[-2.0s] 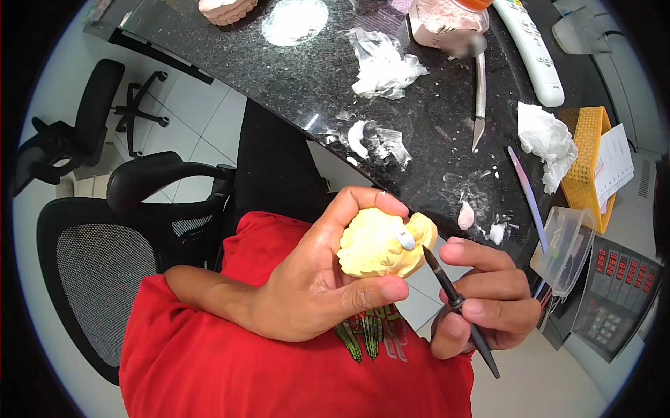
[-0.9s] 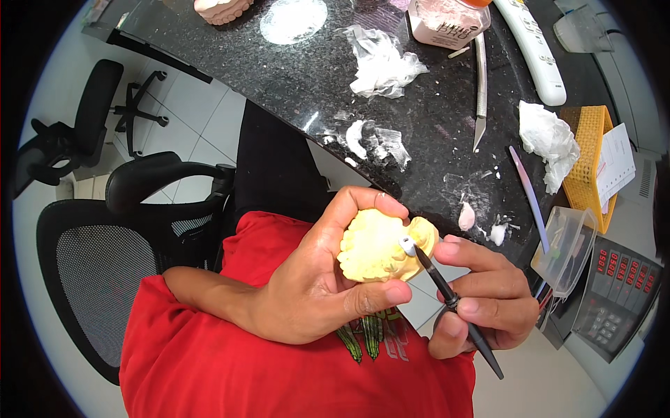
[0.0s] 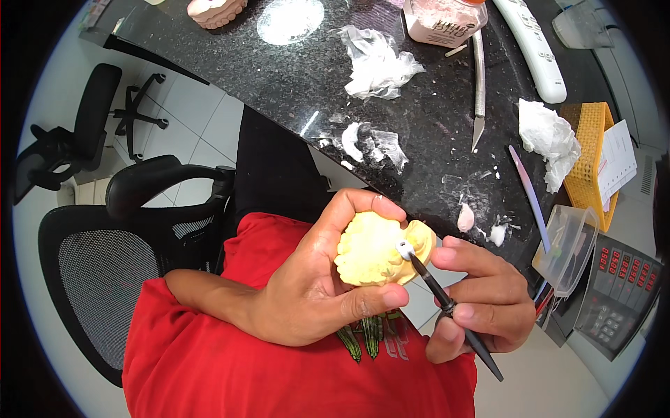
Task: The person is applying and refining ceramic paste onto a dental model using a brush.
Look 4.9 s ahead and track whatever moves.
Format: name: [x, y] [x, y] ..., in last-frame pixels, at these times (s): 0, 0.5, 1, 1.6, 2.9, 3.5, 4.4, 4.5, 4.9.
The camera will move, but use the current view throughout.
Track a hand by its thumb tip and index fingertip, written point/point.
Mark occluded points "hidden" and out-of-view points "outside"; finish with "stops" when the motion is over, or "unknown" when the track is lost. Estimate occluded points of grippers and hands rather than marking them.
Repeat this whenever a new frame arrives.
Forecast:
black ceramic brush: [455, 315] [456, 314] [456, 313] [456, 314] [509, 315] [500, 312] [461, 318] stops
left hand: [406, 297]/[399, 209] [406, 305]/[394, 207] [405, 303]/[393, 207] [407, 307]/[394, 208] [383, 308]/[384, 198] [400, 305]/[398, 201] [393, 314]/[402, 206] stops
right hand: [433, 311]/[465, 302] [434, 312]/[465, 301] [437, 310]/[468, 300] [430, 312]/[468, 301] [505, 291]/[514, 290] [480, 313]/[506, 304] [442, 316]/[472, 305] stops

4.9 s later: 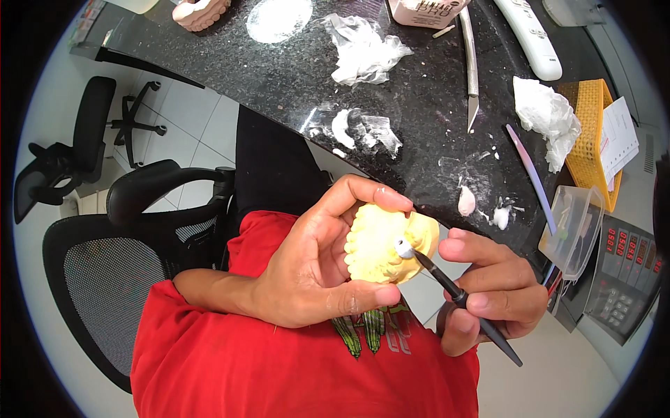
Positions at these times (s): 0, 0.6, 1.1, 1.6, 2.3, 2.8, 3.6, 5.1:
yellow dental model: [389, 243] [390, 244] [391, 245] [390, 244] [381, 255] [388, 250] [396, 244] [394, 242]
black ceramic brush: [468, 305] [468, 304] [469, 306] [471, 306] [520, 301] [516, 297] [471, 302] [477, 308]
left hand: [394, 307]/[401, 195] [396, 306]/[401, 193] [397, 306]/[399, 194] [396, 307]/[399, 195] [370, 333]/[390, 212] [399, 296]/[394, 204] [414, 294]/[411, 212] [402, 293]/[415, 218]
right hand: [448, 304]/[478, 292] [446, 303]/[477, 290] [448, 303]/[479, 290] [451, 308]/[480, 295] [514, 275]/[527, 275] [505, 264]/[519, 265] [446, 294]/[481, 288] [458, 300]/[484, 291]

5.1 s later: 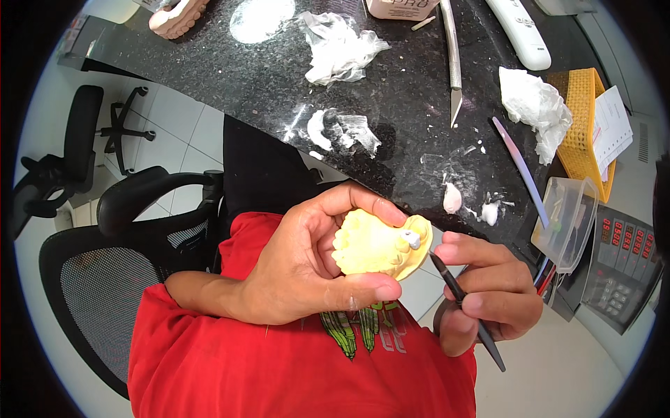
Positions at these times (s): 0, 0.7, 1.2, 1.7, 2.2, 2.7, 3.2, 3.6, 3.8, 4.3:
yellow dental model: [381, 243] [380, 244] [373, 276] [390, 264] [415, 221] [324, 179] [291, 201] [313, 230] [279, 223] [298, 217]
black ceramic brush: [469, 310] [468, 307] [495, 296] [482, 336] [543, 316] hidden hidden [517, 244] [441, 170] [479, 229]
left hand: [391, 296]/[403, 217] [389, 290]/[403, 217] [371, 320]/[404, 225] [362, 307]/[407, 199] [413, 278]/[417, 153] [228, 139]/[376, 123] [168, 205]/[344, 139] [278, 291]/[348, 146] [235, 282]/[321, 144] [254, 283]/[322, 141]
right hand: [449, 302]/[476, 292] [465, 322]/[480, 285] [406, 307]/[471, 283] [370, 312]/[448, 328] [498, 385]/[507, 307] unknown

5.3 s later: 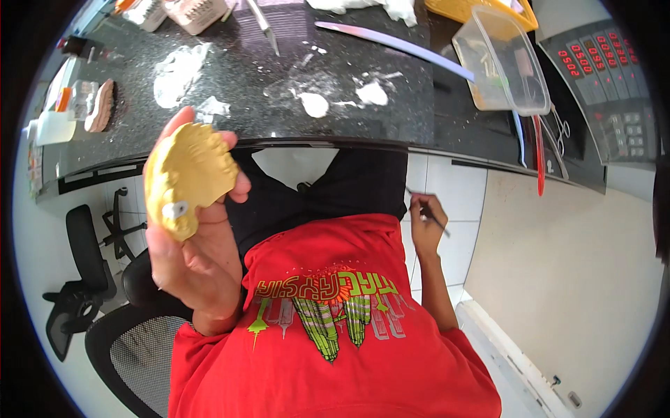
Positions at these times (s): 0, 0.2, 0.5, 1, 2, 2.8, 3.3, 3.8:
yellow dental model: [189, 178] [212, 154] [230, 118] [234, 108] [253, 91] [265, 100] stops
black ceramic brush: [430, 214] [462, 246] [506, 153] [482, 137] [488, 140] [432, 145] [414, 149] [416, 150]
left hand: [128, 233]/[179, 119] [142, 201]/[199, 102] [186, 149]/[206, 74] [189, 102]/[208, 77] [211, 161]/[251, 65] [220, 129]/[283, 59] [225, 138]/[286, 62] [226, 138]/[286, 63]
right hand: [418, 202]/[417, 201] [452, 229]/[442, 216] [464, 135]/[477, 123] [448, 130]/[465, 117] [461, 143]/[474, 120] [400, 162]/[436, 113] [388, 182]/[419, 131] [386, 175]/[409, 126]

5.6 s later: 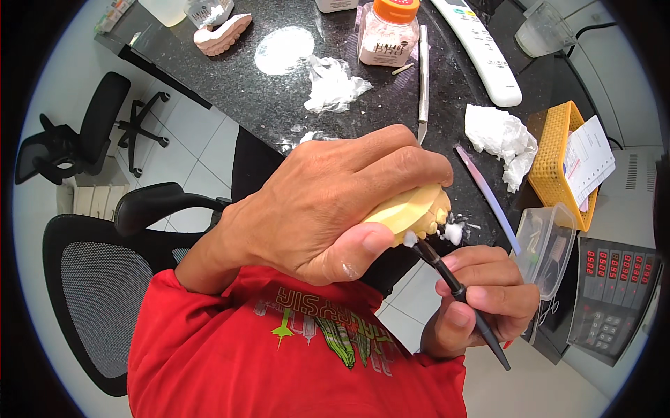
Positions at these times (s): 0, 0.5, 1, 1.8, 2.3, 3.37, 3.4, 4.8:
yellow dental model: [409, 213] [409, 210] [409, 210] [410, 209] [410, 210] [412, 211] [412, 211] [408, 198]
black ceramic brush: [466, 301] [466, 299] [464, 303] [463, 301] [464, 300] [465, 303] [465, 303] [491, 306]
left hand: [399, 247]/[426, 173] [395, 247]/[428, 172] [396, 250]/[428, 172] [400, 246]/[428, 172] [400, 248]/[428, 173] [402, 248]/[426, 174] [403, 246]/[426, 174] [421, 226]/[399, 137]
right hand: [433, 298]/[473, 286] [434, 299]/[476, 285] [430, 300]/[473, 289] [431, 297]/[470, 285] [430, 295]/[472, 285] [430, 301]/[473, 287] [430, 303]/[474, 288] [490, 292]/[496, 290]

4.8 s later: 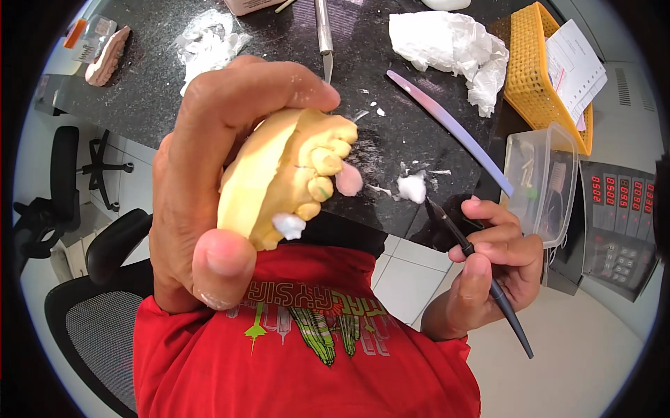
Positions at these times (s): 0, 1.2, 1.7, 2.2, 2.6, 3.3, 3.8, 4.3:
yellow dental model: [285, 178] [300, 184] [297, 184] [300, 187] [300, 187] [299, 189] [301, 188] [296, 189]
black ceramic brush: [485, 273] [423, 310] [418, 301] [419, 302] [414, 304] [418, 299] [419, 301] [505, 289]
left hand: [209, 277]/[290, 86] [280, 318]/[331, 111] [287, 321]/[333, 109] [289, 313]/[333, 112] [288, 309]/[331, 110] [282, 306]/[331, 112] [285, 302]/[334, 113] [253, 303]/[333, 114]
right hand: [480, 257]/[489, 249] [398, 316]/[441, 308] [394, 309]/[437, 297] [395, 308]/[435, 297] [392, 311]/[433, 299] [394, 306]/[434, 298] [393, 302]/[432, 294] [482, 334]/[519, 271]

